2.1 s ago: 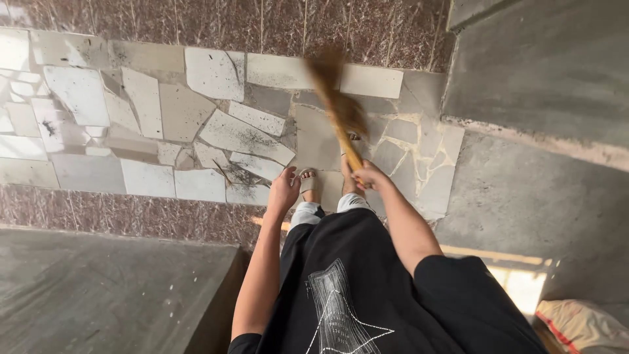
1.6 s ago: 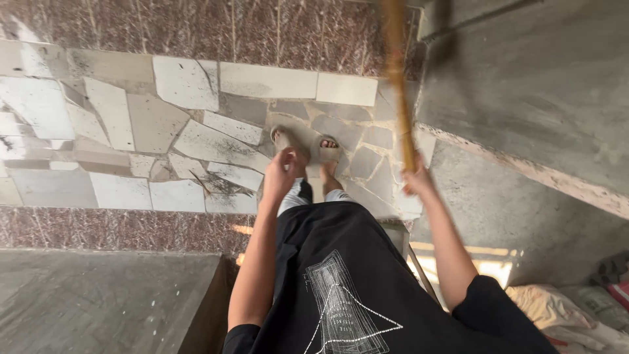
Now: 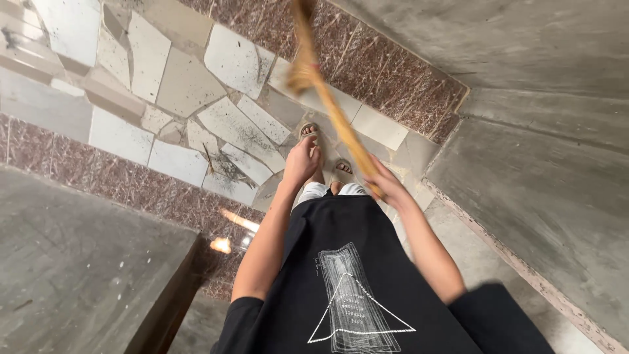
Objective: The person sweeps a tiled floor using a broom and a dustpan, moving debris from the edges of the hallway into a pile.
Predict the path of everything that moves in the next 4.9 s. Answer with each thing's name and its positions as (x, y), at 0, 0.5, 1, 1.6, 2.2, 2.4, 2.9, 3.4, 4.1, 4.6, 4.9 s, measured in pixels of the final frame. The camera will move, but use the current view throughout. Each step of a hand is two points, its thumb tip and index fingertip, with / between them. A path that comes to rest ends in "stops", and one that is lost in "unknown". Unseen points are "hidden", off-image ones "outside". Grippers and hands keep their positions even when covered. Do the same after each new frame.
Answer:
straw broom: (316, 84) (423, 115) (357, 85) (416, 143) (459, 162) (418, 136) (449, 127) (467, 143) (424, 143) (377, 152) (343, 126)
left hand: (318, 149)/(314, 137) (321, 154)/(320, 141) (355, 142)/(357, 131) (378, 185)/(380, 171) (423, 201)/(427, 188) (410, 195)/(414, 184) (374, 189)/(377, 175) (362, 175)/(365, 162) (351, 193)/(350, 183) (329, 198)/(332, 183) (298, 186)/(297, 175)
right hand: (367, 178)/(369, 154) (395, 151)/(402, 146) (386, 198)/(391, 173) (400, 201)/(404, 188) (417, 218)/(429, 197) (418, 209)/(423, 187) (410, 170)/(418, 154) (426, 227)/(440, 207) (412, 246)/(422, 221) (355, 209)/(363, 190) (359, 214)/(364, 193)

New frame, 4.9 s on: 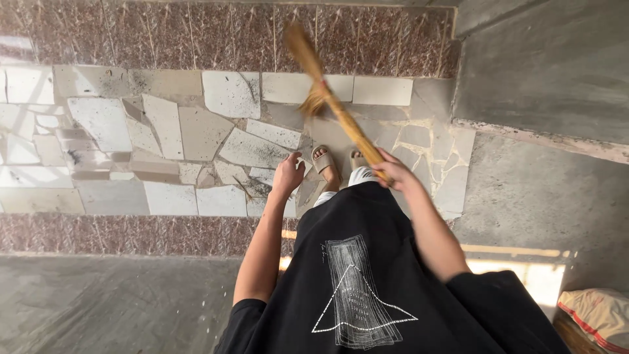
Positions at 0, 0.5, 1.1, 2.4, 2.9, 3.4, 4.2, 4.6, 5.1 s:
straw broom: (322, 90) (373, 77) (358, 34) (189, 88) (293, 199) (289, 152) (309, 164) (347, 211) (325, 216)
left hand: (302, 163)/(299, 154) (310, 141)/(304, 132) (298, 105)/(295, 102) (295, 153)/(290, 156) (324, 159)/(318, 164) (392, 147)/(388, 153) (409, 181)/(402, 186) (410, 185)/(404, 189) (404, 212)/(399, 217)
right hand: (373, 167)/(373, 146) (372, 131)/(377, 124) (423, 112)/(425, 88) (246, 75)/(239, 69) (336, 99)/(319, 110) (298, 101)/(296, 100) (325, 119)/(315, 118) (366, 124)/(342, 132) (328, 183)/(323, 187)

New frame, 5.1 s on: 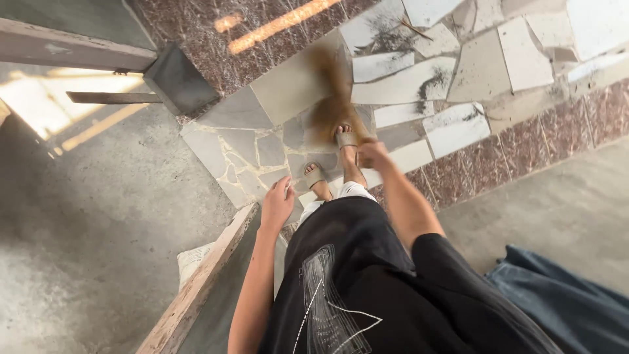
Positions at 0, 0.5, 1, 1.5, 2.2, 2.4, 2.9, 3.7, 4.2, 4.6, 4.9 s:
straw broom: (339, 103) (305, 78) (379, 16) (194, 24) outside outside outside outside outside outside outside
left hand: (291, 189)/(289, 178) (305, 145)/(301, 135) (273, 126)/(271, 115) (223, 61)/(223, 52) (155, 11)/(156, 7) outside outside outside outside outside outside
right hand: (358, 146)/(358, 136) (370, 157)/(365, 134) (382, 85)/(384, 81) (260, 85)/(260, 71) (198, 39)/(194, 26) outside outside outside outside outside outside

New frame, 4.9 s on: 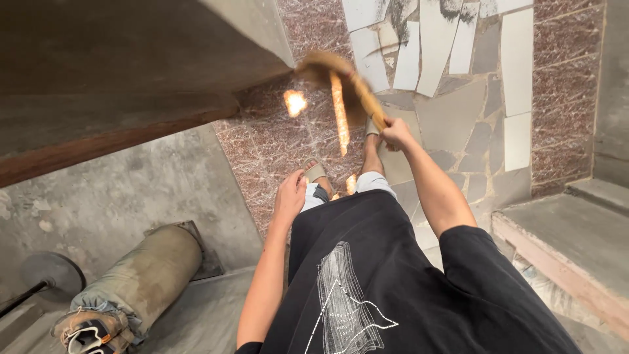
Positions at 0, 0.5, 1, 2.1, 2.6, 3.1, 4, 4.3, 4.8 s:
straw broom: (352, 81) (355, 99) (415, 7) outside (505, 96) outside (572, 73) outside outside
left hand: (304, 179)/(302, 170) (372, 136)/(367, 127) (372, 140)/(365, 133) (406, 97)/(401, 90) (426, 50)/(424, 45) (410, 37)/(408, 35) (504, 39)/(498, 33) (537, 36)/(532, 31) (565, 43)/(563, 35)
right hand: (378, 135)/(375, 128) (435, 166)/(423, 146) (439, 88)/(437, 71) (472, 104)/(482, 79) (448, 172)/(463, 164) (421, 64)/(418, 60) (530, 96)/(529, 97) (554, 50)/(551, 43) (588, 129)/(588, 124)

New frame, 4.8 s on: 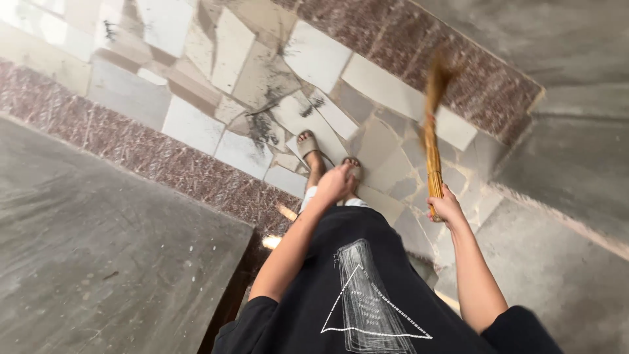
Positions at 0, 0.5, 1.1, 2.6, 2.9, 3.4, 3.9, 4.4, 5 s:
straw broom: (430, 123) (290, 69) (407, 72) outside outside (387, 12) outside outside outside
left hand: (353, 175)/(351, 164) (298, 163)/(297, 157) (304, 135)/(302, 129) (286, 65)/(282, 57) (274, 48)/(271, 40) (287, 40)/(286, 36) (269, 56)/(267, 51) (280, 33)/(280, 28) (270, 49)/(269, 47)
right hand: (427, 199)/(431, 182) (323, 138)/(322, 128) (401, 148)/(406, 130) (332, 45)/(330, 38) (337, 36)/(334, 24) (397, 58)/(401, 63) (311, 11)/outside (376, 30)/(376, 37) (342, 36)/(341, 22)

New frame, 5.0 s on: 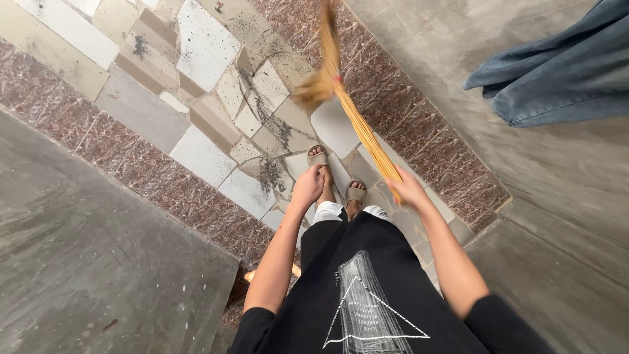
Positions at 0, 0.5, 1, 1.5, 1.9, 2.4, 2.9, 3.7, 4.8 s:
straw broom: (337, 85) (346, 142) (256, 70) (267, 185) (252, 114) (259, 178) (251, 133) (289, 256) (263, 266)
left hand: (323, 173)/(320, 165) (320, 181)/(317, 173) (271, 179)/(268, 172) (297, 180)/(290, 177) (332, 202)/(324, 201) (320, 184)/(312, 184) (348, 210)/(340, 210) (352, 258)/(345, 256) (329, 278)/(323, 277)
right hand: (388, 182)/(387, 165) (361, 168)/(362, 172) (340, 154)/(342, 137) (342, 169)/(327, 162) (312, 83)/(300, 76) (359, 120)/(335, 117) (313, 115)/(301, 108) (337, 215)/(325, 210) (306, 225)/(295, 222)

